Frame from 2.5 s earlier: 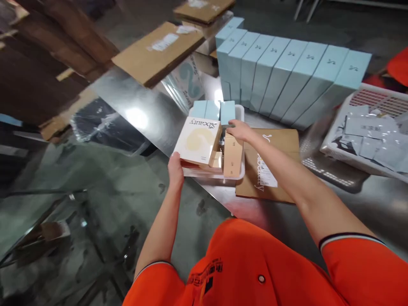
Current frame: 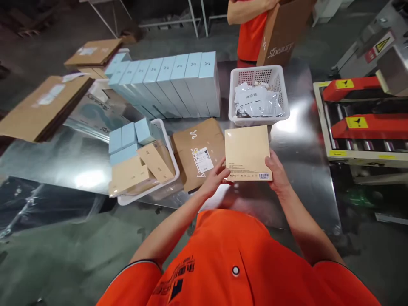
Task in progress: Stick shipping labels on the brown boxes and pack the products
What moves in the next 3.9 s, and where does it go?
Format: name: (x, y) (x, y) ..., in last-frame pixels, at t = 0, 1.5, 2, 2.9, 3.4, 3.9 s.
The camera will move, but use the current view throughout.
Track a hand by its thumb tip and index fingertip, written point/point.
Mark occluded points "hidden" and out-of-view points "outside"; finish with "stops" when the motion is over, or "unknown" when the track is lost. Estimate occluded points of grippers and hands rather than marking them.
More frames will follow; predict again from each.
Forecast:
yellow product box: (247, 154) hidden (252, 166) (255, 134) stops
light blue product box: (145, 131) (145, 131) (147, 126) (232, 149) (229, 155) (227, 156)
left hand: (232, 168)/(228, 155) (205, 179)/(207, 170) (161, 127)/(148, 121) (217, 171)/(200, 156) (217, 176)/(213, 169) (217, 177)/(214, 171)

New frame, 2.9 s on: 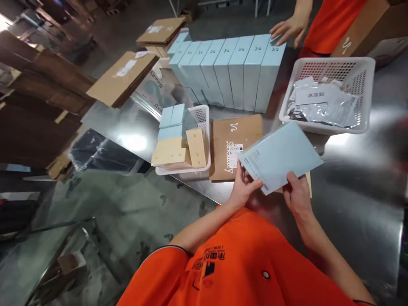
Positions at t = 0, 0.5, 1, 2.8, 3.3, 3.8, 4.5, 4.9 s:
light blue product box: (280, 157) (272, 161) (268, 161) (333, 160) (322, 160) stops
brown labeled shipping box: (235, 146) (235, 146) (235, 146) (235, 146) (235, 144) (240, 147) (223, 151) (219, 164)
left hand: (262, 178)/(241, 154) (257, 182)/(251, 171) (254, 182)/(249, 173) (322, 174)/(322, 150) (224, 173)/(223, 167) unknown
right hand: (286, 168)/(287, 158) (285, 162)/(285, 153) (281, 160)/(282, 154) unknown

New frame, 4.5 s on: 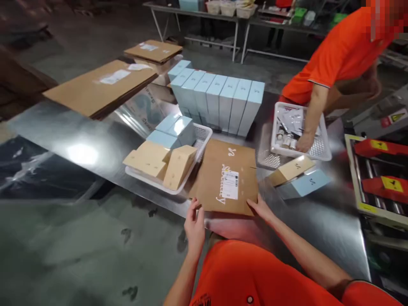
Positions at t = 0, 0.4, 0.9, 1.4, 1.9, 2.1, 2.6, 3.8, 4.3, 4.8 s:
brown labeled shipping box: (228, 177) (243, 201) outside outside outside outside outside outside outside (378, 303)
left hand: (201, 206)/(197, 200) (202, 217)/(197, 217) outside (305, 232)/(297, 203) (304, 243)/(292, 230) (303, 228)/(287, 215) outside/(322, 283) outside/(274, 261) (267, 230)/(263, 210) (279, 229)/(268, 210)
right hand: (248, 199)/(250, 192) (250, 226)/(247, 213) (316, 218)/(311, 190) outside outside outside (368, 244)/(389, 214) (318, 223)/(312, 229) outside/(308, 300) (310, 186)/(303, 161)

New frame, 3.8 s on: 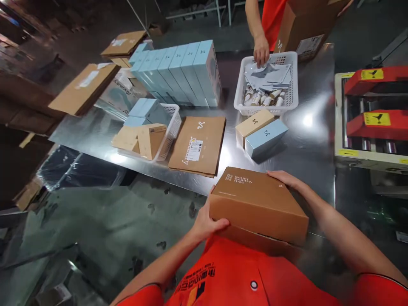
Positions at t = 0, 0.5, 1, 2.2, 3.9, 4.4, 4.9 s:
yellow product box: (254, 124) (254, 124) (253, 122) (270, 111) hidden hidden (254, 133)
light blue product box: (266, 139) (266, 139) (263, 136) (317, 137) hidden hidden (253, 144)
brown labeled shipping box: (258, 208) (238, 197) (253, 192) (264, 165) hidden (308, 172) (308, 172)
yellow product box: (150, 141) (150, 141) (150, 141) (150, 141) (142, 125) (112, 132) (107, 114)
small bottle with white cap: hidden hidden hidden hidden hidden (157, 127) (299, 121)
left hand: (227, 221)/(221, 197) (205, 171)/(212, 160) (215, 169)/(216, 159) (241, 131)/(244, 125) (145, 135)/(143, 132) (72, 132)/(86, 132) (187, 133)/(182, 117)
right hand: (269, 166)/(270, 174) (251, 234)/(238, 218) (276, 137)/(268, 113) (345, 141)/(344, 119) (152, 111)/(158, 117) (157, 124)/(161, 125) (285, 121)/(303, 125)

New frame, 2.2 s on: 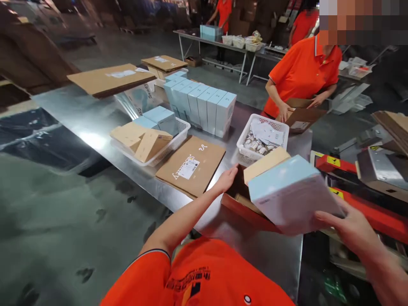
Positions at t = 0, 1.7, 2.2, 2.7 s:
yellow product box: (266, 164) hidden hidden (249, 174)
light blue product box: (295, 196) hidden hidden (246, 183)
brown labeled shipping box: (249, 204) hidden (279, 222) (279, 222)
yellow product box: (151, 144) (152, 129) (116, 122) (132, 112)
small bottle with white cap: hidden hidden (162, 134) (285, 179)
left hand: (238, 168)/(241, 164) (150, 139)/(148, 135) (81, 110)/(91, 114) (193, 153)/(195, 139)
right hand: (312, 205)/(313, 188) (165, 121)/(167, 127) (164, 132)/(166, 134) (276, 176)/(286, 183)

